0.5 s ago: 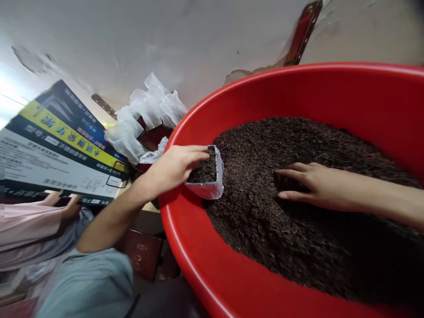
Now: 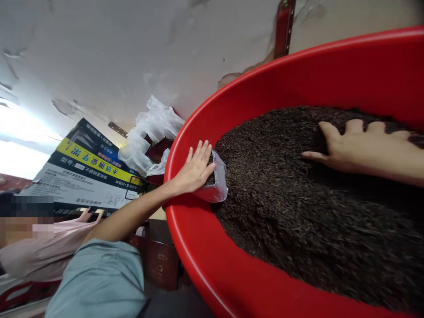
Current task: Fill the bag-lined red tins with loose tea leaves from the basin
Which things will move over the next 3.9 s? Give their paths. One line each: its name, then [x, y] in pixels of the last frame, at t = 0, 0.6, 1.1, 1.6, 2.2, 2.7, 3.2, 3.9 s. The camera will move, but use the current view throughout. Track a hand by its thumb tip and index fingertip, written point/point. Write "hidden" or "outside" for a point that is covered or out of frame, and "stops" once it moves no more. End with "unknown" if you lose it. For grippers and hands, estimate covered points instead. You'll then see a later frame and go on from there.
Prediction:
handful of dark tea leaves: hidden [317, 146] [229, 146] [197, 168] hidden hidden hidden hidden
left hand: [216, 164]/[213, 144] [228, 170]/[213, 149] [179, 143]/[193, 136] [173, 147]/[192, 143] [172, 148]/[183, 143] [181, 151]/[185, 144] [222, 170]/[211, 146] [228, 168]/[220, 146]
right hand: [299, 142]/[324, 126] [307, 152]/[304, 140] [216, 155]/[216, 146] [190, 180]/[195, 166] [184, 170]/[187, 151] [207, 195]/[200, 170] [295, 138]/[317, 128] [298, 134]/[309, 135]

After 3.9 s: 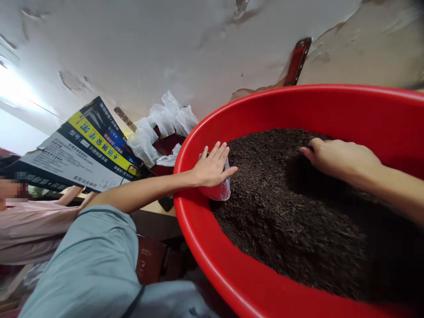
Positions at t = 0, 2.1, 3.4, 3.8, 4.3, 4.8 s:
clear plastic liner bag: [223, 184] [223, 184] [217, 180] [213, 170] [210, 160] [212, 157]
left hand: [238, 168]/[230, 148] [263, 149]/[265, 152] unknown
right hand: [299, 151]/[307, 153] [288, 134]/[285, 132] [227, 168]/[224, 161] [223, 152]/[220, 138] [224, 140]/[214, 137] [217, 136]/[212, 132]

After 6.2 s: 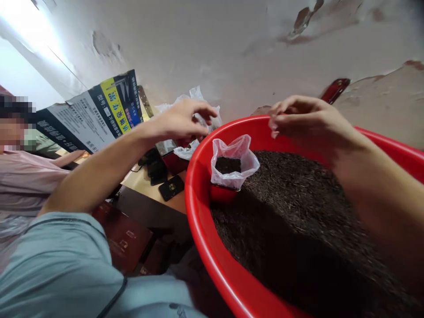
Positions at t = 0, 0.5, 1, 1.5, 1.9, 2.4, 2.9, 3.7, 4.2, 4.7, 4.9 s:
clear plastic liner bag: [233, 163] [230, 162] [228, 172] [226, 182] [232, 181] [239, 183] [235, 176] [230, 180] [232, 173] [239, 166] [240, 167]
left hand: [209, 142]/[216, 125] [224, 169]/[231, 165] [230, 166]/[244, 162] [222, 192]/[239, 149] [215, 180]/[256, 169] [232, 187]/[248, 177] [237, 180]/[246, 184] [234, 180]/[254, 173] [233, 184]/[247, 175] [237, 173]/[244, 172] [235, 175]/[243, 177]
right hand: [263, 130]/[258, 122] [217, 184]/[216, 156] unknown

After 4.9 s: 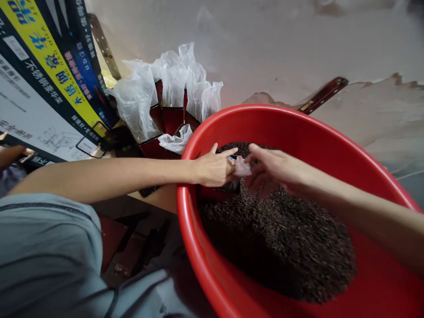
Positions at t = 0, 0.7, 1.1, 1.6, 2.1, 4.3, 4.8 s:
black square tin lid: [149, 190] [149, 190] [149, 190] [149, 190] [149, 190] [242, 173] [252, 173]
clear plastic liner bag: [240, 168] [225, 175] [227, 180] [228, 163] [226, 169] hidden hidden
left hand: [234, 177]/[239, 176] [221, 196]/[232, 160] [223, 194]/[234, 182] [232, 202]/[229, 197] [230, 207]/[224, 197] [239, 163]/[232, 142] [241, 171]/[235, 148]
right hand: [245, 146]/[242, 166] [235, 182]/[240, 190] [250, 196]/[229, 195] [234, 182]/[236, 171] [235, 200]/[237, 203] unknown

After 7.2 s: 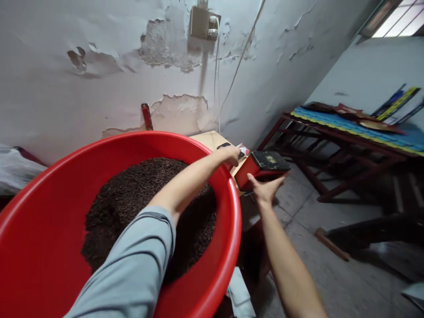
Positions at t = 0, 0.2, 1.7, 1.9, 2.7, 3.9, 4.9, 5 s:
red square tea tin: [258, 170] [250, 172] hidden [179, 155] stops
red square tea tin: hidden hidden outside outside [10, 271] [69, 253] [73, 248] [73, 248]
black square tin lid: [270, 161] [256, 163] hidden [178, 151] stops
clear plastic liner bag: hidden hidden outside outside outside [73, 228] [76, 213] [76, 209]
left hand: [237, 167]/[240, 154] [241, 174]/[242, 156] [52, 99]/[74, 89] outside [5, 286]/outside outside [35, 218]/[72, 192] [31, 217]/[64, 197]
right hand: [247, 171]/[286, 170] [240, 176]/[263, 180] unknown

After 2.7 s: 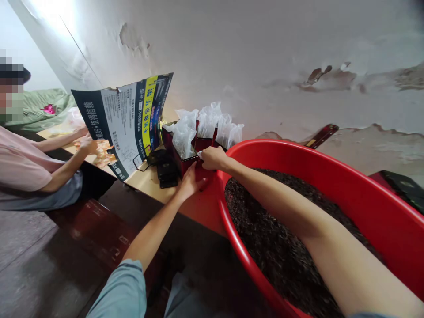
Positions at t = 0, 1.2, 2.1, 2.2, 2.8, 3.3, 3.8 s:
red square tea tin: [204, 173] [252, 194] stops
clear plastic liner bag: [201, 155] [261, 183] [253, 172] [251, 170] [248, 177] [253, 180] [255, 178]
left hand: [207, 179]/[198, 161] [256, 167]/[256, 162] [249, 161]/[264, 159] [247, 159]/[257, 159] [235, 177]/[244, 178] [236, 181]/[246, 175] [244, 186]/[240, 186]
right hand: [198, 162]/[200, 161] [265, 194]/[257, 192] [269, 166]/[266, 175] [268, 170]/[261, 169] [260, 187]/[250, 181] [274, 198]/[265, 182] [269, 194]/[269, 193]

